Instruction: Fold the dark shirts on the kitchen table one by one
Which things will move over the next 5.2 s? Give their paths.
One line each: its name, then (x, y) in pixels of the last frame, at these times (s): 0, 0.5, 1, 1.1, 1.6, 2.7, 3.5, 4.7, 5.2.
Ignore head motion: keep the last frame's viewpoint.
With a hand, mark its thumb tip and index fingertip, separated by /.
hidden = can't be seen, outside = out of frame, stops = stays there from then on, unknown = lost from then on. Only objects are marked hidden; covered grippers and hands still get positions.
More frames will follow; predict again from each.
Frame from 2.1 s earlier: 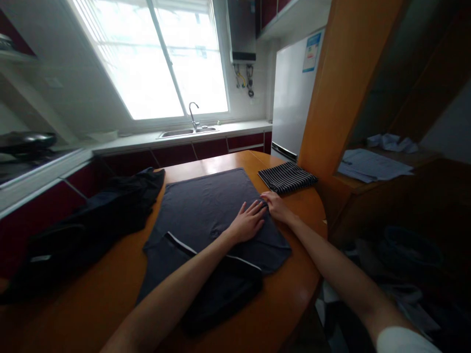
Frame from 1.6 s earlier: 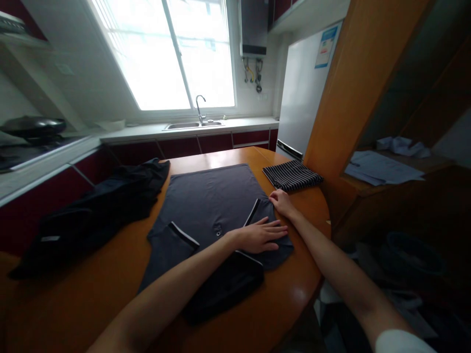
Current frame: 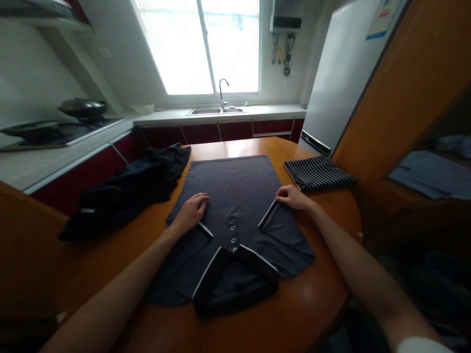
right hand: (276, 199)/(276, 200) (276, 194)/(275, 191) (263, 200)/(260, 190) (262, 202)/(259, 192) (280, 183)/(274, 175) (263, 229)/(266, 213) (268, 238)/(271, 220) (256, 212)/(259, 195) (272, 196)/(271, 187)

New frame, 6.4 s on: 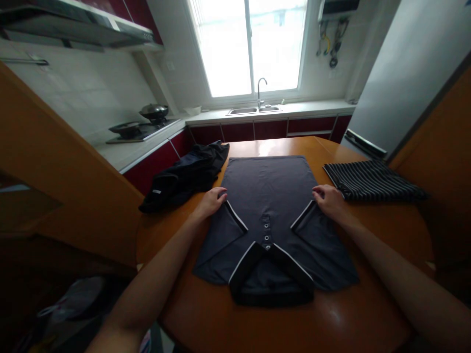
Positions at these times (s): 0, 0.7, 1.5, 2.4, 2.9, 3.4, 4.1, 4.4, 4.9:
left hand: (226, 194)/(228, 190) (223, 187)/(226, 184) (227, 187)/(229, 185) (227, 190)/(229, 189) (228, 192)/(230, 191) (233, 197)/(235, 195) (238, 201)/(237, 192) (242, 220)/(247, 199) (248, 313)/(257, 259)
right hand: (314, 192)/(311, 190) (326, 187)/(320, 178) (316, 190)/(315, 180) (321, 203)/(328, 206) (321, 206)/(327, 207) (321, 193)/(318, 190) (294, 214)/(290, 200) (292, 231)/(280, 211) (296, 320)/(278, 262)

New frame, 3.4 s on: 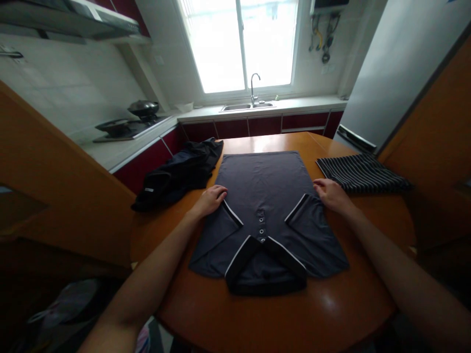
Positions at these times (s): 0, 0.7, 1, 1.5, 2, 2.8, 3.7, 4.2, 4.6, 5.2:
left hand: (228, 193)/(230, 192) (233, 198)/(231, 189) (237, 215)/(242, 195) (244, 304)/(252, 252) (241, 301)/(254, 264) (230, 273)/(243, 259) (233, 237)/(235, 228) (209, 262)/(209, 260) (201, 257)/(200, 263) (242, 260)/(240, 250)
right hand: (313, 186)/(311, 184) (288, 208)/(284, 194) (285, 224)/(273, 205) (289, 307)/(272, 254) (290, 306)/(274, 257) (305, 282)/(288, 267) (291, 229)/(290, 218) (326, 249)/(324, 250) (331, 248)/(334, 255) (282, 246)/(282, 236)

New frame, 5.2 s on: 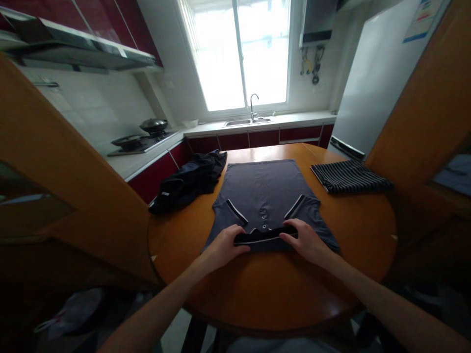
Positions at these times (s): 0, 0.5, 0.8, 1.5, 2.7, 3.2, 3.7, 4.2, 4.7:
left hand: (248, 247)/(247, 239) (244, 261)/(262, 240) (249, 247)/(257, 240) (268, 259)/(271, 230) (221, 261)/(223, 236) (218, 262)/(224, 240) (220, 265)/(230, 244) (206, 258)/(220, 248) (208, 252)/(225, 244)
right hand: (282, 235)/(282, 227) (289, 254)/(277, 245) (283, 240)/(280, 242) (271, 252)/(265, 229) (304, 241)/(301, 218) (308, 247)/(300, 225) (322, 257)/(309, 234) (333, 248)/(314, 236) (333, 244)/(308, 238)

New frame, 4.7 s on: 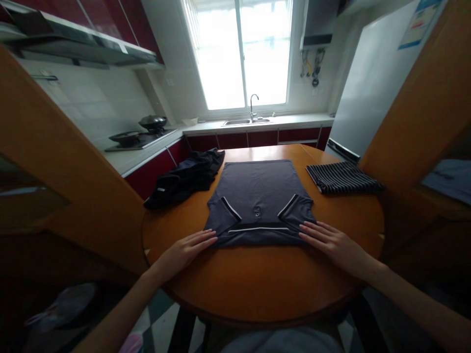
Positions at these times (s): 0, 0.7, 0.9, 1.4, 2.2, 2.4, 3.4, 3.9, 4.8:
left hand: (201, 248)/(217, 240) (204, 243)/(217, 238) (202, 245)/(216, 238) (193, 260)/(212, 253) (199, 231)/(203, 232) (210, 206)/(210, 210) (236, 194)/(237, 187) (244, 206)/(240, 194) (247, 218)/(245, 203)
right hand: (322, 243)/(299, 236) (319, 242)/(304, 236) (321, 242)/(305, 237) (332, 251)/(316, 248) (325, 217)/(323, 219) (307, 196)/(308, 199) (287, 185)/(288, 182) (281, 197)/(283, 189) (274, 206)/(274, 195)

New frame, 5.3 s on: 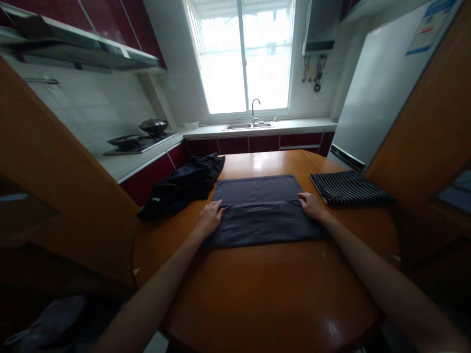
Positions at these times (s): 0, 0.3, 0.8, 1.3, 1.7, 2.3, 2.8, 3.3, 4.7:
dark gray polo shirt: (261, 210) (259, 210) (260, 211) (259, 209) (261, 210) (259, 210) (260, 208) (260, 209) (262, 235)
left hand: (225, 209)/(225, 203) (221, 206)/(218, 207) (221, 207)/(218, 207) (220, 203)/(217, 205) (232, 205)/(231, 196) (233, 211)/(229, 202) (246, 230)/(245, 213) (207, 251)/(211, 229) (187, 245)/(192, 245)
right hand: (298, 200)/(295, 195) (299, 199)/(299, 199) (299, 202)/(301, 201) (299, 196)/(300, 197) (292, 194)/(292, 190) (287, 201)/(289, 193) (273, 224)/(270, 210) (308, 232)/(303, 212) (342, 220)/(338, 220)

